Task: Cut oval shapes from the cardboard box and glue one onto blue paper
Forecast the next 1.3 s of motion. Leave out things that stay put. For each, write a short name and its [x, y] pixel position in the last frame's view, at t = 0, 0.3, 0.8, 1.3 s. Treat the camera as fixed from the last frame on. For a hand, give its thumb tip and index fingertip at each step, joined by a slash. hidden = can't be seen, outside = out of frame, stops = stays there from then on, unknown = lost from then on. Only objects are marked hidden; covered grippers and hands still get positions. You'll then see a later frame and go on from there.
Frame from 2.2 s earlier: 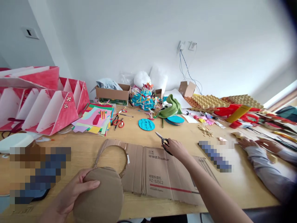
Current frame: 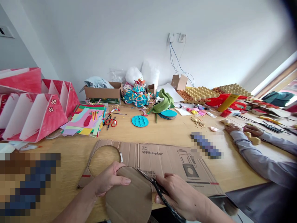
black scissors: [158, 187] [157, 189] [155, 193] outside
brown cardboard oval: [129, 195] [127, 196] [124, 201] outside
left hand: [131, 183]/[136, 178] [128, 185]/[133, 181] [126, 188]/[132, 186] outside
right hand: [153, 195]/[160, 195] [152, 195]/[159, 197] [150, 200]/[156, 198] outside

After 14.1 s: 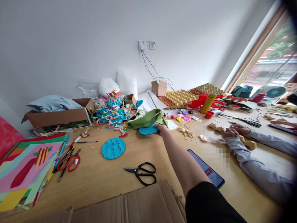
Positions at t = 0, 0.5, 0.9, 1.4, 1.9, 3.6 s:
stack of blue and brown cardboard ovals: [149, 129] [162, 167] [149, 194] [142, 221] outside outside
right hand: [153, 122]/[154, 122] [165, 167]/[171, 156] [157, 205]/[160, 192] outside outside/[206, 218] outside/[128, 215]

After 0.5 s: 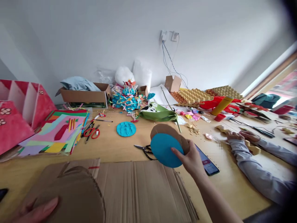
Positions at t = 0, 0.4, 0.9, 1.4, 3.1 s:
brown cardboard oval: hidden hidden [98, 210] [126, 191] hidden
stack of blue and brown cardboard ovals: [168, 147] [157, 161] [151, 174] [192, 185] [126, 198]
right hand: [171, 147]/[178, 141] [163, 168]/[165, 162] [167, 190]/[160, 179] [199, 194]/[198, 184] [141, 182]/[138, 172]

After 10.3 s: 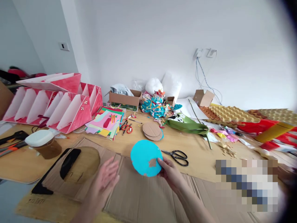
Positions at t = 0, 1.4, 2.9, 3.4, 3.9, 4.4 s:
flattened cardboard box with oval hole: [144, 195] [154, 191] [162, 195] [165, 193] [166, 192] [168, 194]
blue oval with torn patch: [147, 158] [116, 180] [131, 183] stops
left hand: [118, 174]/[113, 160] [86, 185]/[95, 178] [104, 182]/[109, 176] [106, 181]/[108, 175] [118, 188]/[111, 174] [116, 186]/[113, 178]
right hand: [158, 159]/[155, 163] [127, 175]/[124, 176] [140, 178]/[142, 182] [142, 178]/[144, 182] [142, 178]/[144, 180] [144, 179]/[145, 176]

